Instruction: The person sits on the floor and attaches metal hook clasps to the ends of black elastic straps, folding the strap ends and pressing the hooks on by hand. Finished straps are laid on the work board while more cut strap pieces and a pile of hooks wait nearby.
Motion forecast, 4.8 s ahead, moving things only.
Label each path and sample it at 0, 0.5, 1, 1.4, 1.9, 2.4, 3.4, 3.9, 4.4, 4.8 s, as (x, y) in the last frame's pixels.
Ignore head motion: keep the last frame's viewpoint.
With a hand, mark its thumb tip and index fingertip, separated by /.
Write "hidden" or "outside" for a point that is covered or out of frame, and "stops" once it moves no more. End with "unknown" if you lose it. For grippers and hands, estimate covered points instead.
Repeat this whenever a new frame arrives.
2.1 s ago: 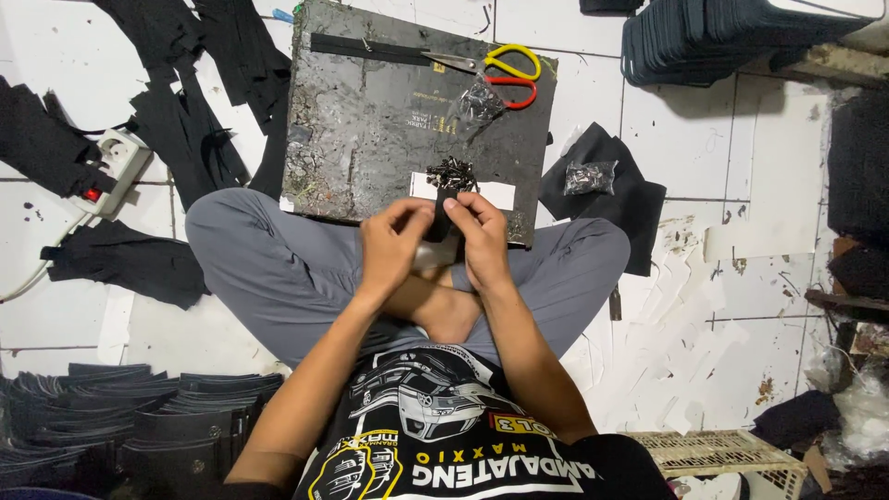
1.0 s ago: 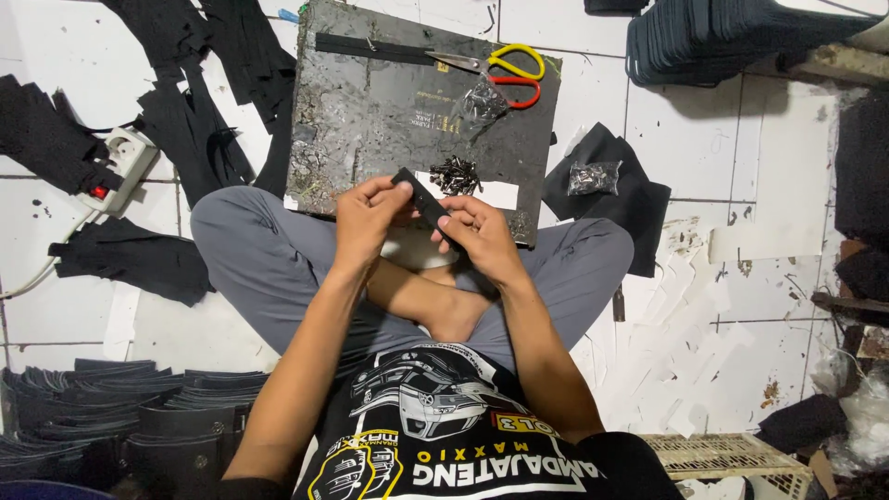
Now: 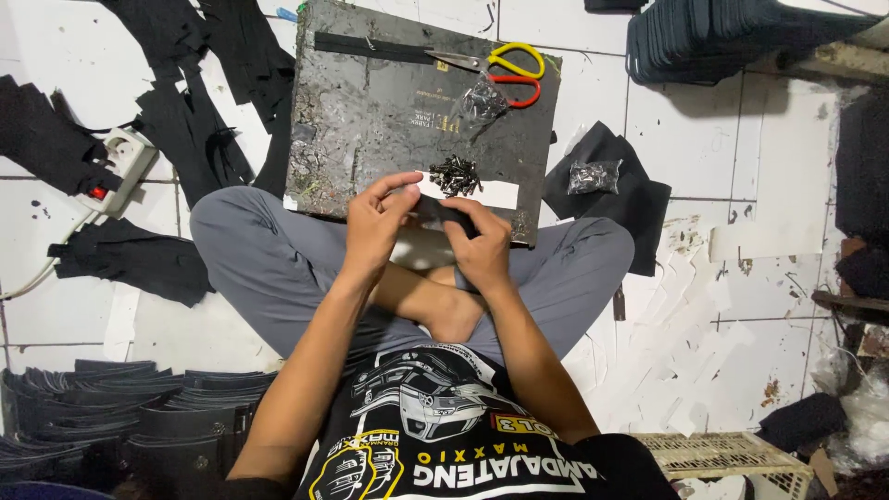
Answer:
black zipper strip: (438, 211) (434, 203) (434, 218) (423, 211) (427, 214) (426, 218) (408, 185) (414, 78) (415, 59) (391, 56)
left hand: (412, 194)/(414, 180) (419, 198)/(419, 201) (431, 201)/(432, 198) (408, 187)/(412, 187) (410, 193)/(411, 196) (408, 191)/(409, 197) (364, 175)/(360, 179) (354, 89)/(354, 93) (399, 114)/(386, 77) (392, 111)/(375, 75)
right hand: (447, 220)/(441, 206) (445, 210)/(434, 207) (434, 208)/(428, 216) (443, 205)/(420, 203) (443, 210)/(428, 209) (429, 211)/(428, 225) (459, 194)/(462, 179) (470, 79)/(475, 69) (439, 124)/(440, 94) (428, 142)/(429, 115)

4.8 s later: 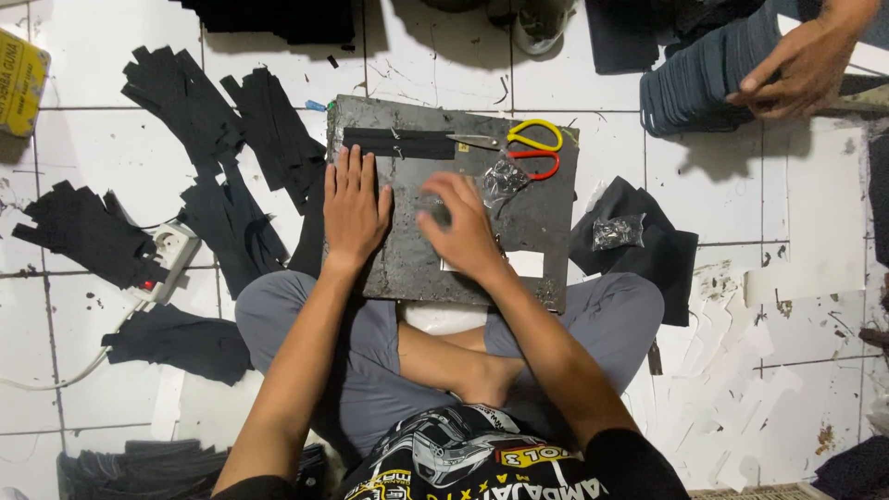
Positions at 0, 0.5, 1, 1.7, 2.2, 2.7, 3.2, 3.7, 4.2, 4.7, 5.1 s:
black zipper strip: hidden hidden hidden hidden (343, 198) (415, 239) (355, 243) (313, 254) (355, 252) (437, 283) (436, 292)
small bunch of black zipper strips: hidden hidden hidden hidden (324, 208) (312, 211) (312, 211) (315, 211) (376, 260) (366, 266) (366, 266)
left hand: (389, 184)/(370, 154) (302, 182)/(307, 169) (318, 223)/(303, 217) (286, 193)/(277, 188) (338, 213)/(345, 196) (389, 260)/(408, 258) (356, 265)/(361, 258) (320, 277)/(325, 272) (359, 269)/(358, 263) (438, 300)/(436, 298) (432, 282)/(433, 282)
right hand: (421, 216)/(421, 190) outside/(401, 488) outside/(388, 485) (448, 280)/(431, 252) (400, 247)/(396, 234) (427, 262)/(427, 247) (397, 255)/(393, 243) (357, 220)/(349, 212) (417, 282)/(406, 245) (444, 275)/(445, 265) (445, 281)/(445, 268)

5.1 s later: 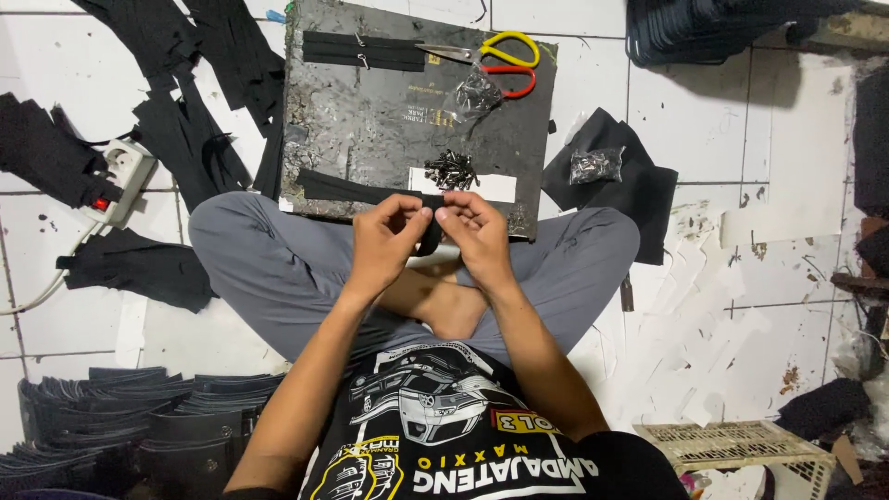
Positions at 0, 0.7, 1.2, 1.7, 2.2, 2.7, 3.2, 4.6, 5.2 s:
black zipper strip: (431, 225) (433, 231) (433, 227) (417, 221) (426, 209) (420, 207) (438, 212) (425, 213) (428, 213)
small metal zipper slider: hidden hidden hidden hidden (478, 179) (482, 177) (457, 198) (466, 209) (463, 198)
left hand: (426, 214)/(428, 214) (425, 213)/(430, 214) (427, 213)/(425, 207) (411, 214)/(412, 213) (422, 198)/(426, 195) (416, 199)/(422, 194) (450, 210)/(453, 210) (425, 204)/(432, 202) (426, 203)/(434, 201)
right hand: (440, 214)/(440, 202) (436, 217)/(437, 209) (441, 218)/(443, 212) (477, 204)/(477, 196) (481, 187)/(483, 188) (484, 185)/(486, 181) (465, 201)/(466, 196) (480, 206)/(475, 203) (476, 198)/(471, 192)

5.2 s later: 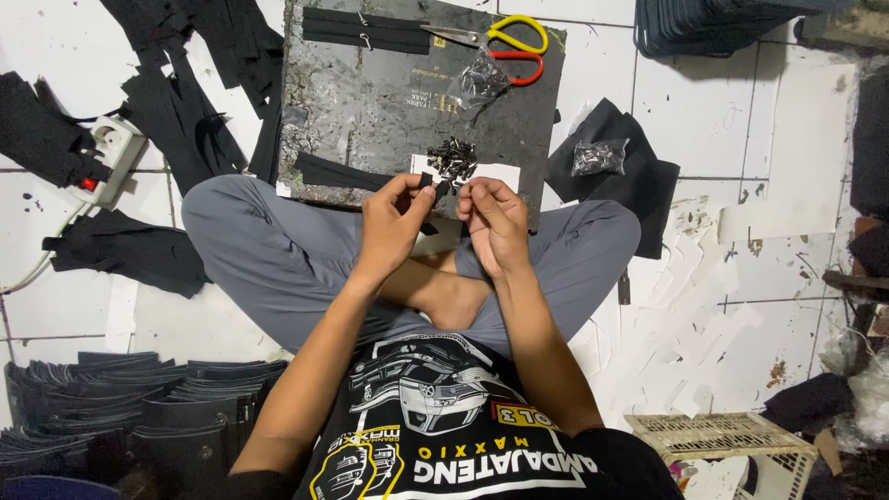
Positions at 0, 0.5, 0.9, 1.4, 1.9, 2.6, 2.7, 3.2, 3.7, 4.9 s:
small metal zipper slider: (465, 187) (458, 188) (460, 190) (445, 195) (445, 191) (462, 190) (465, 189) (461, 209) (458, 215) (456, 194)
left hand: (428, 191)/(436, 189) (426, 191)/(433, 168) (455, 206)/(460, 193) (437, 191)/(444, 189) (436, 193)/(439, 189) (433, 199)/(429, 161) (438, 204)/(438, 184) (446, 214)/(446, 209) (447, 215)/(444, 211) (449, 198)/(448, 198)
right hand: (478, 187)/(473, 181) (466, 191)/(462, 183) (470, 183)/(464, 190) (446, 204)/(446, 192) (447, 198)/(448, 188) (469, 192)/(465, 191) (472, 191)/(467, 191) (467, 206)/(467, 204) (465, 213)/(463, 212) (462, 196)/(459, 190)

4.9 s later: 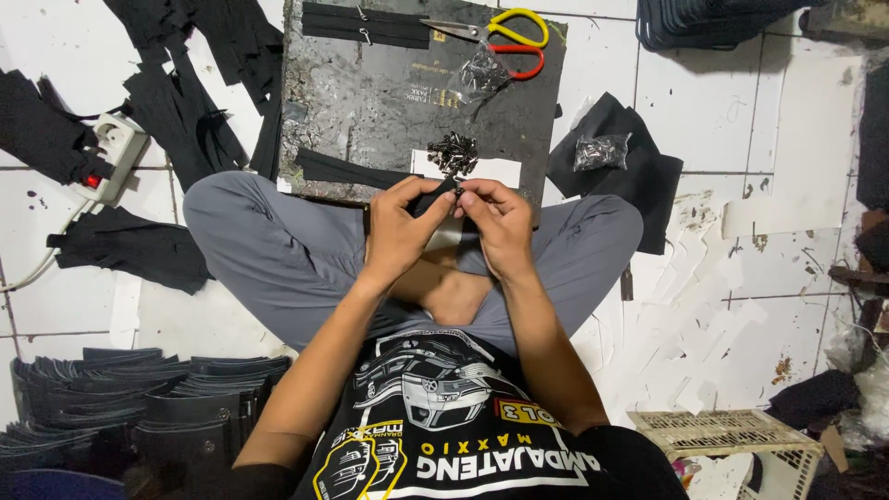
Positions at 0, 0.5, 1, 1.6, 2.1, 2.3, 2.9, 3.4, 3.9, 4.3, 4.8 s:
black zipper strip: (435, 200) (441, 202) (449, 211) (450, 213) (448, 212) (450, 205) (447, 206) (447, 207) (449, 207) (445, 203) (443, 203)
right hand: (465, 194)/(462, 187) (465, 193)/(466, 188) (463, 192)/(464, 190) (460, 194)/(459, 193) (460, 197)/(459, 193) (459, 192)/(461, 188) (457, 190)/(457, 181) (458, 192)/(457, 189) (458, 191)/(457, 187) (450, 185)/(449, 178) (442, 185)/(442, 173)

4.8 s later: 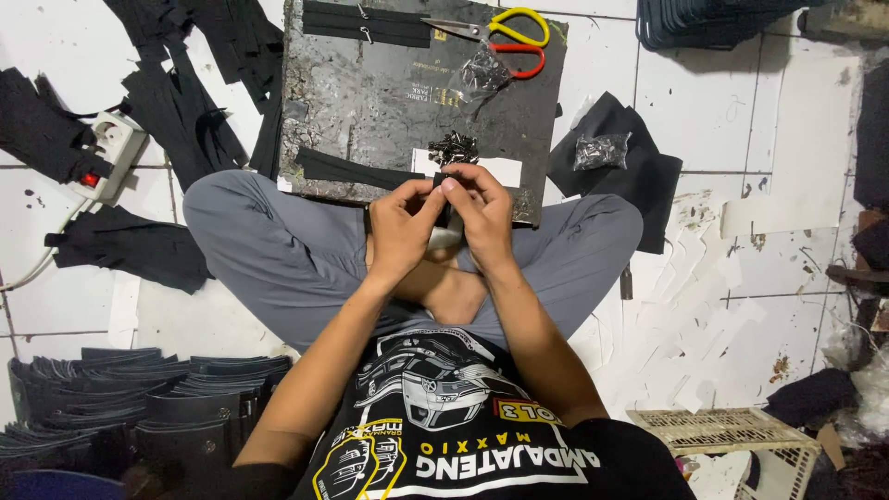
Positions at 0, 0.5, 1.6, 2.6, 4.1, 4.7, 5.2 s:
black zipper strip: (443, 203) (442, 202) (436, 192) (440, 188) (432, 202) (434, 207) (410, 180)
small metal zipper slider: hidden hidden hidden (438, 185) (426, 186) (428, 191) (411, 178)
left hand: (442, 192)/(444, 190) (442, 189)/(443, 186) (420, 167)/(425, 169) (415, 171)/(419, 162) (397, 167)/(406, 177) (398, 169)/(403, 177) (360, 159)/(361, 163)
right hand: (442, 185)/(442, 173) (446, 181)/(446, 170) (439, 193)/(437, 195) (453, 194)/(457, 164) (438, 188)/(428, 206) (431, 198)/(428, 206) (457, 199)/(455, 180)

